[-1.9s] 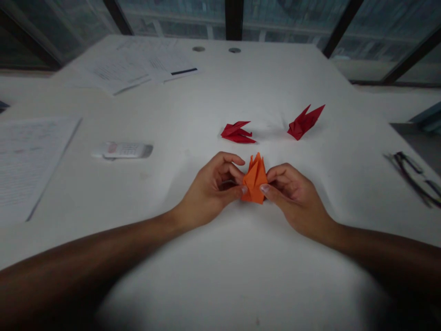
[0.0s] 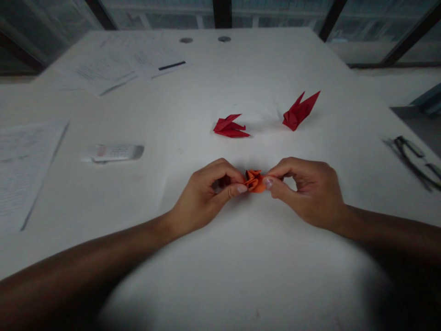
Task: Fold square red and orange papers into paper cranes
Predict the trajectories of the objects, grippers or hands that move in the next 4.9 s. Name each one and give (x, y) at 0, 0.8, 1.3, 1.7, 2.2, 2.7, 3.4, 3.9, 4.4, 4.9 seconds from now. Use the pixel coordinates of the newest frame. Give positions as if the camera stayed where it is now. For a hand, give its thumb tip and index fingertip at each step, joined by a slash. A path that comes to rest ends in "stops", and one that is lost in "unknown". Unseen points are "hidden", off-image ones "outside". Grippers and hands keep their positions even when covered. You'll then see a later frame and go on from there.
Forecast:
orange paper crane: (254, 181) (240, 149) (245, 148) (246, 150) (235, 153) (243, 165) (256, 186) (253, 187) (253, 189) (253, 191)
left hand: (249, 188)/(243, 188) (211, 154)/(208, 154) (213, 160)/(207, 164) (216, 162)/(210, 165) (220, 160)/(211, 168) (233, 172)/(221, 183) (248, 208)/(257, 183) (248, 201)/(240, 200) (248, 199)/(238, 199) (244, 199)/(236, 200)
right hand: (262, 183)/(264, 187) (279, 149)/(284, 155) (284, 144)/(289, 149) (283, 142)/(287, 147) (259, 177)/(257, 164) (264, 175)/(255, 167) (284, 179)/(285, 182) (278, 191)/(270, 184) (273, 195)/(274, 192) (267, 203)/(276, 196)

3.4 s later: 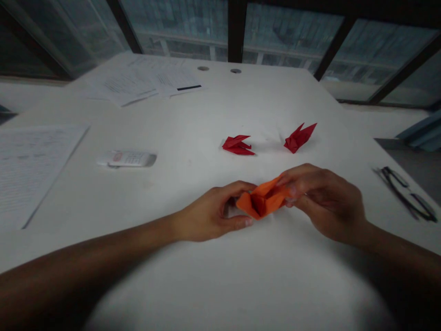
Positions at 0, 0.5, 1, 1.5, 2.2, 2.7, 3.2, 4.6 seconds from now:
orange paper crane: (263, 200) (259, 202) (259, 203) (259, 206) (258, 201) (259, 206) (259, 205) (253, 196)
left hand: (254, 221)/(262, 198) (253, 215)/(245, 213) (253, 213)/(243, 213) (249, 213)/(241, 213) (246, 210)/(240, 210) (245, 213)/(242, 213) (245, 213)/(241, 213) (248, 214)/(241, 206)
right hand: (288, 197)/(290, 199) (282, 206)/(277, 200) (278, 210)/(280, 207) (273, 217)/(282, 211) (276, 203)/(277, 202) (270, 206)/(276, 199) (274, 206)/(281, 206) (280, 194)/(281, 192)

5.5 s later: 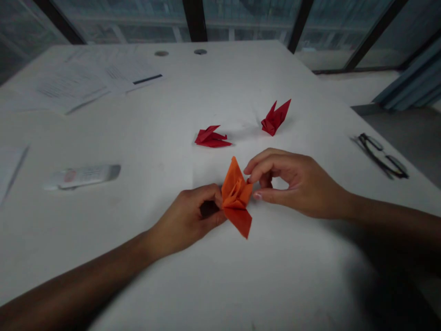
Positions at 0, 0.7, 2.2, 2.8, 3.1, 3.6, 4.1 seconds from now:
orange paper crane: (236, 197) (237, 198) (236, 201) (237, 202) (238, 202) (236, 204) (237, 206)
right hand: (256, 197)/(252, 187) (257, 192)/(256, 191) (260, 202)/(248, 185) (257, 200)/(252, 197) (257, 202)/(251, 194) (256, 203)/(251, 199) (254, 219)/(245, 203)

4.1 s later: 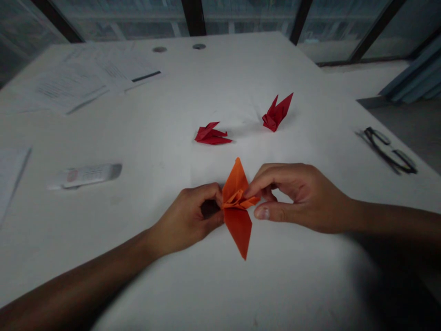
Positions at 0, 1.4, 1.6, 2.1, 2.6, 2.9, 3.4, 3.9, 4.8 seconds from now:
orange paper crane: (238, 204) (232, 190) (235, 191) (237, 188) (243, 202) (234, 189) (240, 199) (238, 186) (237, 158)
left hand: (231, 214)/(223, 212) (232, 212)/(227, 204) (232, 214)/(227, 206) (230, 207)/(225, 205) (230, 211)/(235, 195) (223, 191)/(224, 188) (232, 202)/(237, 195) (228, 198)/(227, 172) (226, 202)/(232, 180)
right hand: (254, 217)/(245, 201) (253, 187)/(252, 186) (255, 184)/(256, 186) (245, 198)/(245, 188) (249, 202)/(243, 201) (254, 190)/(253, 189) (245, 191)/(247, 191) (254, 165)/(257, 173) (252, 181)/(247, 157)

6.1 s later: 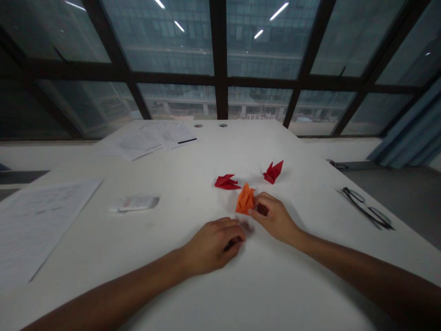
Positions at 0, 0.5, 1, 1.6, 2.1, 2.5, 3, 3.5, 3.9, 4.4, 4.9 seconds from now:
orange paper crane: (245, 200) (258, 190) (258, 195) stops
red paper crane: (227, 183) (227, 183) (227, 183) (227, 183) (227, 183) (227, 183) (226, 186) (221, 185) (216, 196) (221, 200) (224, 202)
left hand: (238, 244)/(244, 245) (237, 244)/(242, 245) (238, 244)/(242, 246) (236, 248)/(242, 249) (224, 221)/(230, 214) (223, 216)/(227, 211) (226, 196)/(229, 185) (216, 185)/(224, 185) (217, 204)/(218, 192) (220, 214)/(223, 199) (223, 215)/(226, 202)
right hand: (251, 209)/(253, 212) (267, 197)/(265, 198) (269, 195)/(266, 197) (271, 195)/(269, 197) (272, 195)/(268, 195) (271, 195)/(267, 195) (281, 189)/(278, 186) (275, 203)/(274, 200) (239, 235)/(232, 230) (239, 233)/(234, 224) (247, 229)/(244, 219)

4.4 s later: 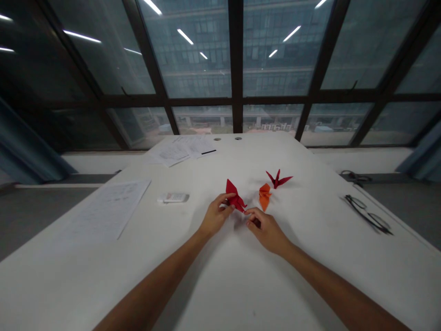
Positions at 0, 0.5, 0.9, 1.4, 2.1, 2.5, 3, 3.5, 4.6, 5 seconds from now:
red paper crane: (235, 198) (237, 199) (235, 203) (234, 204) (238, 203) (246, 210) (247, 207) (246, 208) (246, 220) (246, 222)
left hand: (234, 207)/(236, 197) (236, 208)/(238, 199) (235, 209)/(237, 201) (231, 208)/(234, 202) (238, 210)/(240, 202) (245, 214)/(247, 207) (249, 216)/(248, 210) (245, 211)/(240, 199) (240, 212)/(246, 215) (240, 212)/(246, 216)
right hand: (248, 223)/(244, 216) (254, 221)/(252, 213) (252, 236)/(249, 224) unknown

